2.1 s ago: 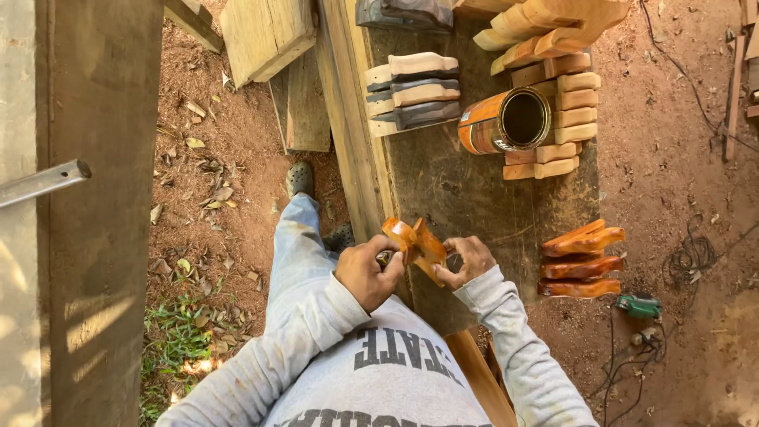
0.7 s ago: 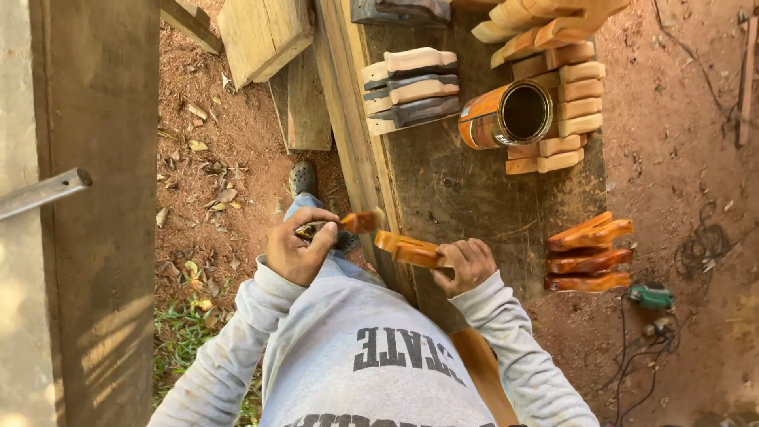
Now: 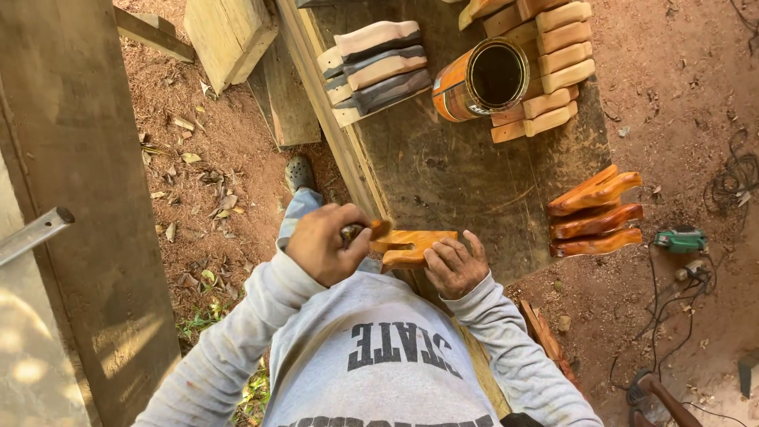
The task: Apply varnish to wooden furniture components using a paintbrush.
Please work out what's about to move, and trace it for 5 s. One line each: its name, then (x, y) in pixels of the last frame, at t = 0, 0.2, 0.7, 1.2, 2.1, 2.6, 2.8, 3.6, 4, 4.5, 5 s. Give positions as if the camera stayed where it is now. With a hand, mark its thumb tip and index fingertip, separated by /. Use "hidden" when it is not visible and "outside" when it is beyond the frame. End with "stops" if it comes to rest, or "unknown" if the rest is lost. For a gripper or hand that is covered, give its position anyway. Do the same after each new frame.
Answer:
paintbrush: (365, 231) (390, 235) (390, 244) (331, 223) (331, 229) (258, 217) (319, 216) (505, 302) (537, 284) (530, 311) (568, 226)
yellow notched wooden piece: (415, 247) (421, 246) (423, 246) (408, 249) (408, 252) (427, 233) (457, 241) (485, 243) (486, 239) (499, 243) (473, 250)
left hand: (369, 236)/(368, 230) (393, 226)/(394, 229) (396, 250)/(395, 242) (336, 217)/(333, 215) (333, 223)/(329, 223) (243, 212)/(235, 212) (293, 223)/(295, 220) (479, 313)/(513, 310) (519, 302)/(533, 303) (511, 321)/(539, 318) (556, 232)/(572, 232)
right hand: (424, 257)/(428, 252) (422, 256)/(425, 254) (424, 256)/(425, 252) (424, 258)/(424, 256) (425, 261)/(423, 259) (439, 259)/(457, 249) (468, 264)/(466, 258) (498, 265)/(491, 254) (499, 258)/(490, 256) (512, 264)/(507, 255) (487, 266)/(491, 262)

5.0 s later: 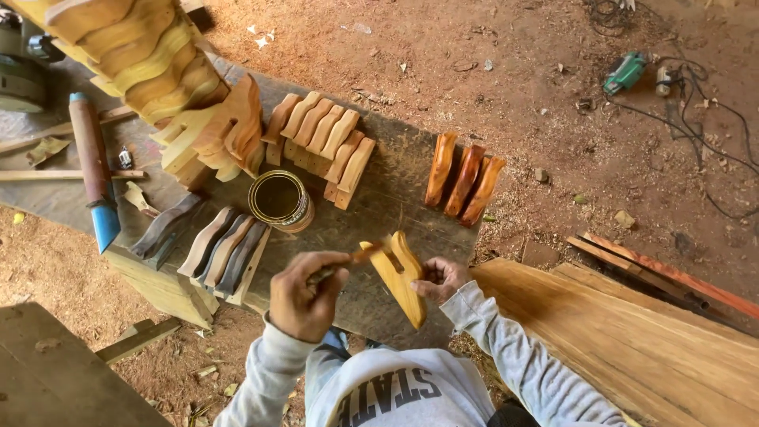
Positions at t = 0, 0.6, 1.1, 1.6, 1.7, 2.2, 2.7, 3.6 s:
paintbrush: (346, 261) (292, 274) (255, 338) (286, 321) (279, 323) (258, 300) (336, 207) (453, 131)
yellow notched wooden piece: (398, 279) (382, 240) (407, 170) (414, 153) (418, 156) (431, 164) stops
left hand: (346, 273)/(350, 263) (283, 296)/(276, 279) (236, 365)/(231, 352) (263, 348)/(266, 333) (253, 352)/(254, 333) (220, 317)/(228, 305) (311, 212)/(310, 203) (448, 135)/(456, 131)
right hand: (411, 284)/(418, 271) (414, 235)/(403, 218) (429, 189)/(432, 167) (407, 173)/(429, 166) (411, 175)/(433, 166) (409, 182)/(437, 179) (391, 213)/(409, 199) (393, 227)/(417, 194)

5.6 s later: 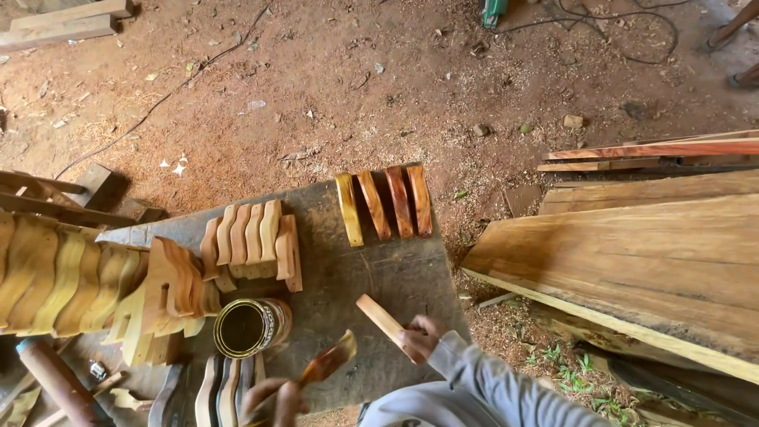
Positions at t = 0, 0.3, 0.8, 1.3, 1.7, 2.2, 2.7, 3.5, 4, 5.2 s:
paintbrush: (314, 370) (382, 358) (352, 335) (213, 322) (207, 318) (177, 337) (140, 359) (331, 361) (310, 356) (292, 361)
reddish notched wooden piece: (387, 325) (397, 357) (399, 342) (398, 322) (406, 322) (399, 322) (396, 323) (359, 321) (377, 328) (387, 328)
left hand: (288, 390)/(297, 391) (372, 362)/(375, 360) (356, 335)/(354, 333) (226, 317)/(216, 316) (209, 313)/(201, 313) (167, 332)/(164, 334) (141, 350)/(129, 358) (323, 364)/(323, 359) (289, 358)/(290, 357) (278, 362)/(278, 360)
right hand: (402, 338)/(405, 338) (423, 370)/(420, 370) (421, 360)/(414, 340) (432, 328)/(422, 320) (435, 328)/(427, 321) (428, 330)/(421, 322) (427, 329)/(421, 322) (390, 329)/(387, 320) (412, 338)/(402, 328) (432, 334)/(416, 320)

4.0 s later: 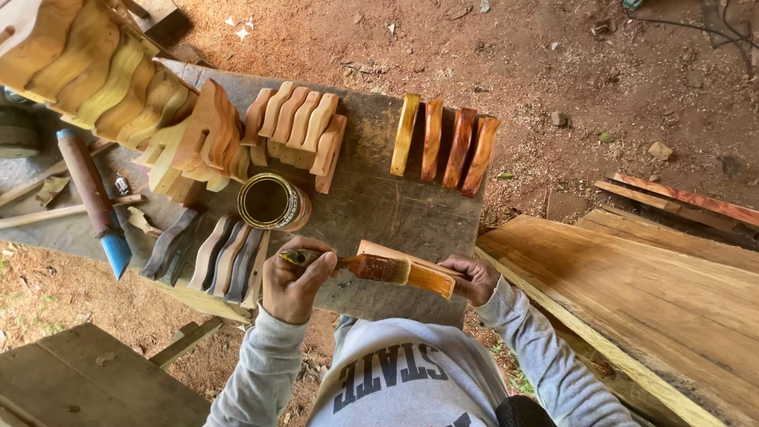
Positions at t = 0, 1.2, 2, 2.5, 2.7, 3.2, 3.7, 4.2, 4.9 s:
paintbrush: (353, 263) (336, 261) (320, 252) (315, 244) (364, 263) (368, 275) (417, 290) (404, 274) (375, 271)
reddish notched wooden piece: (410, 268) (418, 272) (433, 277) (439, 262) (425, 263) (408, 251) (418, 241) (421, 234) (419, 233)
left hand: (335, 257)/(335, 257) (325, 256)/(324, 255) (302, 244)/(302, 243) (299, 243)/(300, 242) (362, 285)/(362, 284) (366, 284)/(363, 276) (420, 314)/(419, 311) (407, 305)/(405, 308) (362, 274)/(360, 275)
right hand: (444, 288)/(434, 277) (463, 294)/(448, 276) (498, 265)/(451, 273) (478, 295)/(419, 236) (461, 300)/(396, 236) (437, 277)/(426, 278) (427, 266)/(437, 270) (423, 259)/(439, 259) (437, 259)/(453, 238)

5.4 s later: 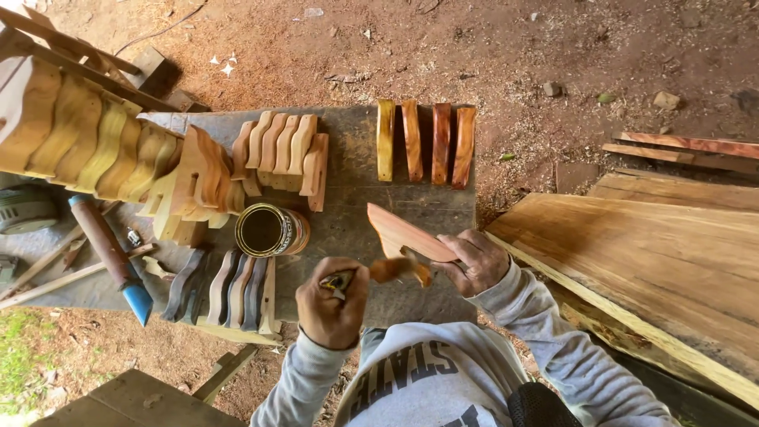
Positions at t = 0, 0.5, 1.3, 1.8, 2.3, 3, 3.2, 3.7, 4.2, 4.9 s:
paintbrush: (374, 273) (364, 266) (372, 262) (247, 254) (262, 223) (223, 239) (217, 239) (197, 242) (341, 281) (309, 292)
reddish notched wooden piece: (408, 240) (410, 245) (435, 260) (437, 254) (425, 270) (427, 266) (426, 265) (425, 264) (392, 286) (399, 273)
left hand: (364, 273)/(359, 270) (352, 269)/(358, 267) (348, 269)/(349, 262) (247, 264)/(239, 262) (265, 220)/(255, 220) (217, 235)/(213, 236) (209, 234)/(203, 236) (191, 237)/(180, 239) (316, 289)/(319, 281) (297, 295)/(300, 294)
right hand: (436, 261)/(442, 235) (441, 264)/(443, 239) (442, 266)/(447, 239) (454, 251)/(459, 222) (428, 270)/(431, 246) (429, 265)/(432, 243) (429, 264)/(431, 243) (431, 266)/(431, 246) (412, 278)/(412, 246) (418, 276)/(421, 242)

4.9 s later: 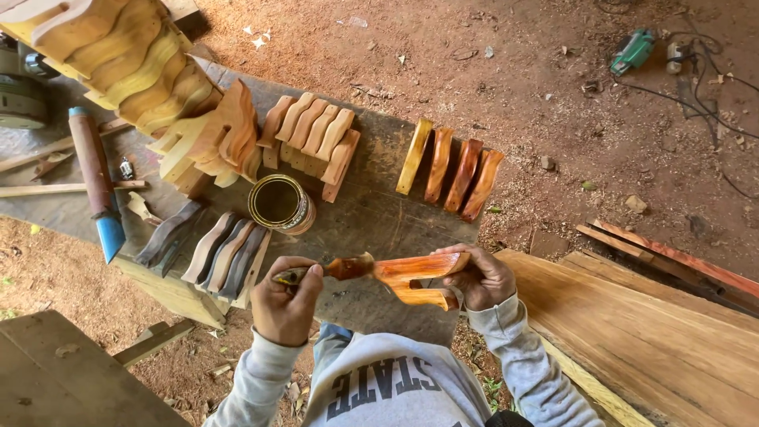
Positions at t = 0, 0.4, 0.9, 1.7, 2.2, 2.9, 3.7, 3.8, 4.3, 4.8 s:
paintbrush: (330, 269) (363, 268) (330, 267) (362, 274) (365, 287) (353, 272) (339, 285) (328, 285) (314, 278) (307, 273)
reddish notched wooden piece: (420, 275) (421, 281) (434, 272) (429, 276) (430, 270) (412, 279) (421, 286) (426, 284) (431, 265) (442, 251)
left hand: (319, 269)/(320, 269) (349, 266)/(351, 264) (317, 263)/(316, 262) (352, 270)/(352, 269) (355, 294)/(353, 289) (350, 272)/(347, 271) (315, 280)/(316, 282) (307, 282)/(310, 283) (295, 276)/(297, 279) (288, 279)/(289, 278)
right hand: (439, 282)/(446, 253) (438, 279)/(448, 254) (464, 272)/(471, 254) (447, 282)/(453, 267) (460, 273)/(468, 247) (431, 280)/(436, 267) (443, 286)/(446, 273) (454, 284)/(460, 263) (464, 262)/(470, 244) (482, 262)/(476, 251)

